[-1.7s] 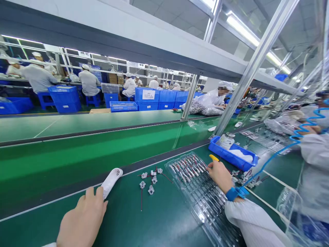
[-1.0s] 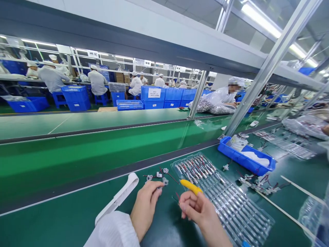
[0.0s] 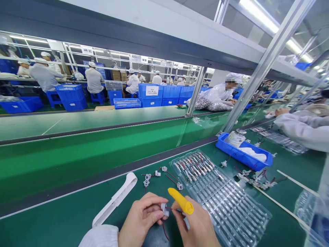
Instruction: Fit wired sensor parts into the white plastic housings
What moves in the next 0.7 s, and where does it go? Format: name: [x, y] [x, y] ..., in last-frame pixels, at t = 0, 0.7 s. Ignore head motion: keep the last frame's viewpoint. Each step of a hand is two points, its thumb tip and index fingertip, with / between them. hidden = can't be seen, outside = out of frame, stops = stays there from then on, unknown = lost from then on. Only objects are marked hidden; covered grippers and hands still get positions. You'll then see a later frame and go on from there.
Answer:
left hand: [169, 209]/[171, 203] [166, 205]/[174, 209]
right hand: [177, 206]/[173, 211] [172, 213]/[172, 204]

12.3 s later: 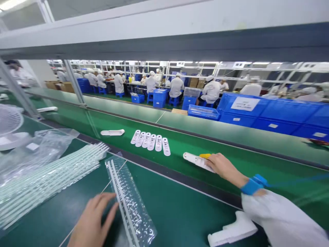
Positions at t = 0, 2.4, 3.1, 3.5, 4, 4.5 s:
white oblong plastic housing: [198, 161] [170, 190] [176, 212] [175, 217] stops
left hand: [120, 203]/[120, 195] [134, 209]/[118, 237] [164, 215]/[166, 206] [165, 223]/[166, 212] [166, 224]/[167, 214] [166, 227]/[167, 214]
right hand: [204, 164]/[204, 167] [183, 199]/[179, 206] [193, 206]/[196, 217] [197, 214]/[198, 225] [206, 219]/[206, 227] [197, 221]/[189, 203]

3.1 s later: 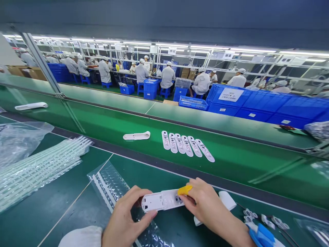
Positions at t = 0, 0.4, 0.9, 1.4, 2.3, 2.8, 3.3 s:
white oblong plastic housing: [164, 200] [163, 205] [165, 207] [165, 205] [193, 158] [197, 162] [197, 162]
white oblong plastic housing: [137, 136] [137, 136] [137, 136] [137, 136] [137, 136] [172, 145] [148, 174]
clear plastic sleeve with white strips: [116, 196] [116, 196] [116, 196] [116, 196] [116, 196] [126, 206] [124, 211]
left hand: [153, 204]/[155, 195] [153, 212]/[154, 202] [154, 213]/[155, 203] [154, 216]/[155, 203] [140, 197]/[142, 184] [104, 180]/[91, 171] [107, 184]/[99, 175]
right hand: [181, 192]/[184, 202] [186, 199]/[186, 208] [194, 202]/[193, 209] [185, 205]/[178, 190] [207, 162]/[203, 156] [182, 144]/[181, 145] [158, 185]/[155, 180]

